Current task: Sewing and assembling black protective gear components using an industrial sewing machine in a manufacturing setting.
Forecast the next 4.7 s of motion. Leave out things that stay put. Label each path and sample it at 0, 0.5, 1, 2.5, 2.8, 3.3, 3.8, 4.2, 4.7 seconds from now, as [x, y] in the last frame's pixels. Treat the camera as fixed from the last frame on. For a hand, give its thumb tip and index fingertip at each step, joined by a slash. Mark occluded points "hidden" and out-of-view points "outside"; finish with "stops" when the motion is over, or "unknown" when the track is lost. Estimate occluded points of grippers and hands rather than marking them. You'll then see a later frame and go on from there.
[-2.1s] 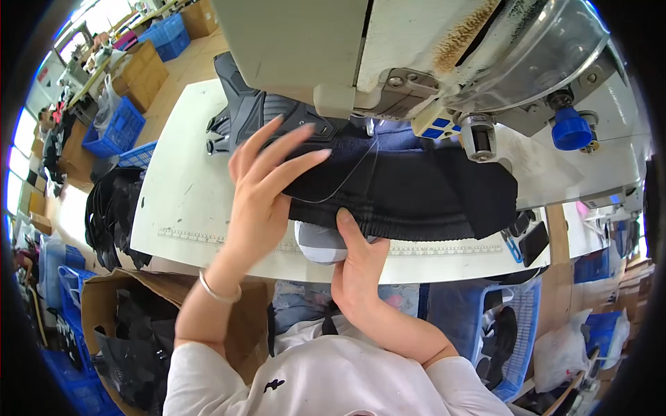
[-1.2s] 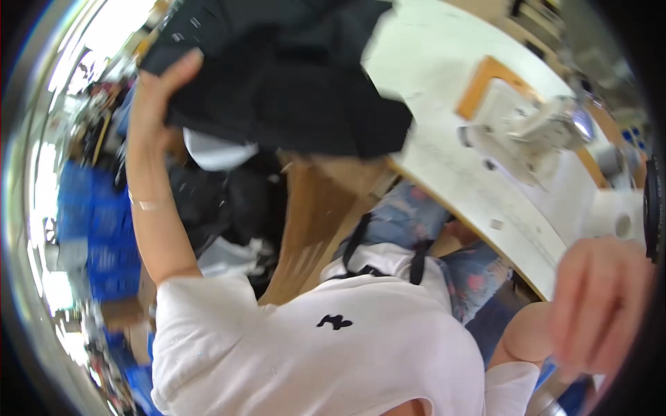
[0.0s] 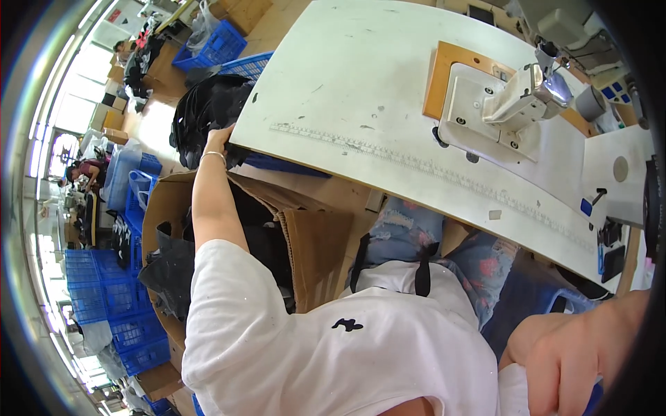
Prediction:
black molded boot shell panel: [224, 109] [232, 101] outside [402, 90] [402, 90] [402, 90] [402, 90] [396, 71] [358, 92]
black and gray padded boot lining: hidden hidden hidden [537, 323] [526, 342] [526, 344] [533, 286] [532, 234] [548, 257]
left hand: [236, 122]/[226, 133] [215, 81]/[209, 89] [173, 23]/[188, 9] [546, 320]/[550, 304] [526, 323]/[543, 313] [540, 334]/[550, 313] [534, 203]/[542, 180] [440, 144]/[480, 123] [425, 82]/[430, 21]

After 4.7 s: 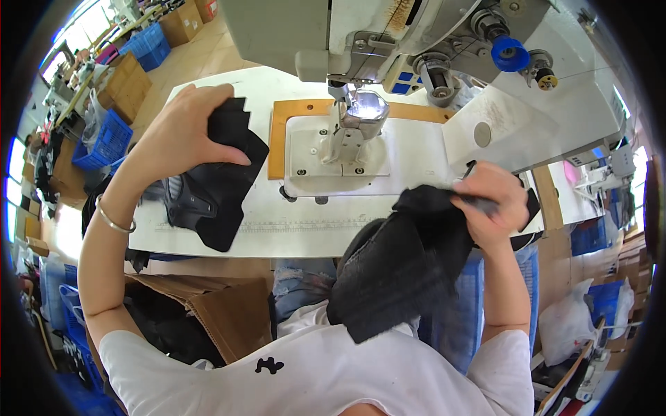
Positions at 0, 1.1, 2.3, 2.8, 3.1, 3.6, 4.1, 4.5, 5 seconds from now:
black molded boot shell panel: [203, 182] [267, 223] [270, 213] [269, 212] [267, 211] [273, 214] [260, 209] [261, 212] [267, 210]
black and gray padded boot lining: [406, 260] [382, 188] hidden [383, 181] [383, 179] [389, 177] [384, 183] [390, 183] [396, 176]
left hand: [239, 161]/[233, 103] [338, 130]/[324, 99] [340, 118]/[332, 91] [341, 120]/[336, 95] [341, 120]/[335, 96] [342, 119]/[335, 103] [339, 110]/[333, 119] [337, 115]/[333, 119] [340, 116]/[337, 108]
right hand: [442, 194]/[456, 184] [392, 130]/[394, 110] unknown

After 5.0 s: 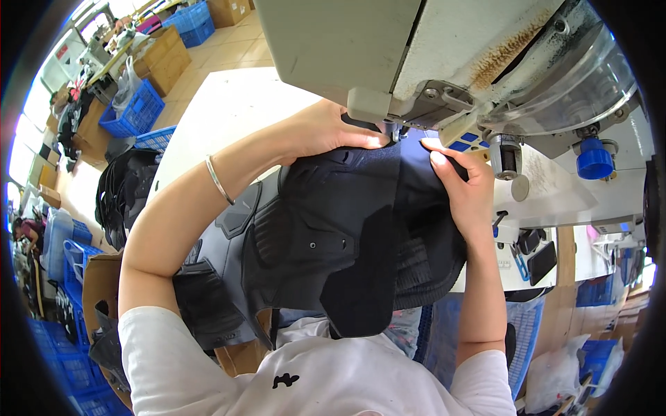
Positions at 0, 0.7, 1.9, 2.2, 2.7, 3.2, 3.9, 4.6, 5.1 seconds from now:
black molded boot shell panel: [289, 229] [283, 217] [298, 206] [297, 212] [286, 192] [291, 187] [288, 199] stops
black and gray padded boot lining: [427, 218] [421, 224] [433, 208] [439, 198] [451, 211] [429, 200] [445, 201] [452, 196] [456, 188]
left hand: [381, 149]/[380, 136] [380, 133]/[369, 133] [385, 122]/[382, 108] [345, 110]/[343, 81] [300, 267]/[289, 241] [385, 229]/[385, 203] [354, 242]/[369, 222] [362, 245]/[373, 232] [369, 241]/[379, 219]
right hand: [437, 160]/[431, 149] [433, 158]/[438, 156] [443, 158]/[450, 150] [471, 235]/[527, 225] [430, 245]/[441, 226] [438, 232]/[430, 210] [394, 245]/[409, 226] [402, 246]/[417, 225] [415, 234]/[422, 216]

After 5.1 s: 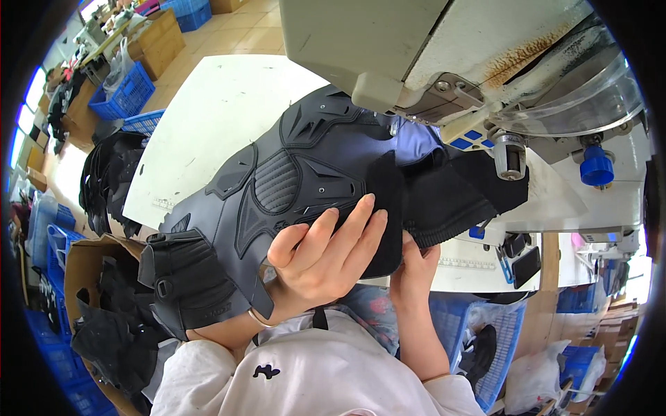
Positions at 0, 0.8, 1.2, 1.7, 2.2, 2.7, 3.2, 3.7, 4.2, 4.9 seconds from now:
black molded boot shell panel: [279, 184] [301, 148] [269, 171] [276, 163] [271, 141] [274, 111] [282, 109] [274, 126] [204, 142] [131, 318]
black and gray padded boot lining: [447, 187] [427, 195] [437, 190] [443, 184] [436, 189] [414, 194] [417, 193] [406, 187] [223, 234] [98, 322]
left hand: [359, 236]/[372, 213] [343, 189]/[356, 162] [363, 230]/[373, 204] [363, 220]/[374, 200] [357, 203]/[374, 184] [334, 183]/[356, 163] [330, 169]/[356, 149] [280, 211]/[279, 184] [147, 200]/[144, 162] [82, 349]/[74, 346]
right hand: [404, 231]/[411, 213] [390, 225]/[404, 207] [389, 222]/[402, 205] [393, 220]/[405, 200] [384, 217]/[400, 197] [366, 217]/[389, 198] [368, 209]/[391, 190] [362, 209]/[384, 194] [270, 358]/[244, 346] outside

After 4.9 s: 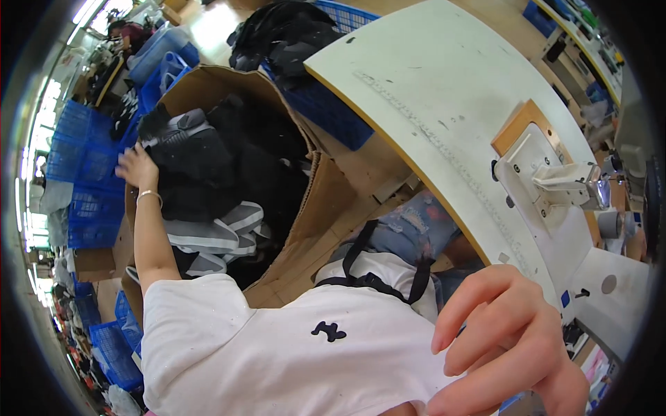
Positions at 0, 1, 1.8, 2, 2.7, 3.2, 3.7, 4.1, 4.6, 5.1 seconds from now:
black molded boot shell panel: hidden outside [480, 106] [480, 106] [480, 106] [480, 106] [480, 106] [482, 91] [472, 104] [460, 148]
black and gray padded boot lining: hidden hidden [445, 410] [421, 406] [491, 397] [519, 337] [533, 375] [545, 320] [565, 271] [572, 245]
left hand: [143, 153]/[136, 146] outside [498, 151]/[500, 164] [501, 190]/[510, 214] [502, 371]/[519, 357] [508, 329]/[521, 325] [510, 382]/[533, 361] [491, 175]/[531, 166] [490, 173]/[521, 149] [565, 156]/[556, 138]
right hand: outside [534, 335]/[563, 361] [459, 398]/[462, 398] [411, 406]/[400, 410] [456, 391]/[465, 399] [514, 355]/[537, 341] [552, 385]/[562, 385] [565, 288]/[570, 293] [586, 230]/[590, 236] [591, 215]/[596, 200]

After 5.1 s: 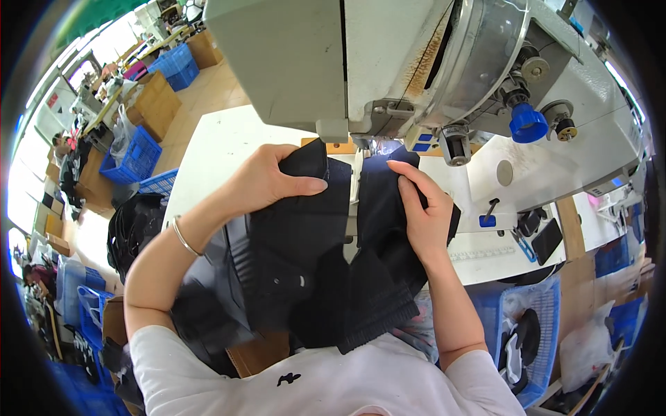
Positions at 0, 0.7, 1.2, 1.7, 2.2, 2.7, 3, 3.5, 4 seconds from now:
black molded boot shell panel: [260, 260] [288, 262] [289, 259] [284, 254] [282, 251] [280, 249] [281, 250] [286, 251] [289, 251]
black and gray padded boot lining: [387, 244] [401, 235] [403, 235] [402, 232] [401, 228] [403, 228] [404, 228] [409, 229] [411, 227]
left hand: [321, 184]/[313, 171] [349, 182]/[312, 168] [348, 177]/[316, 157] [357, 171]/[348, 138] [358, 170]/[353, 139] [357, 170]/[348, 137] [357, 166]/[346, 127] [358, 165]/[352, 136] [360, 164]/[355, 140]

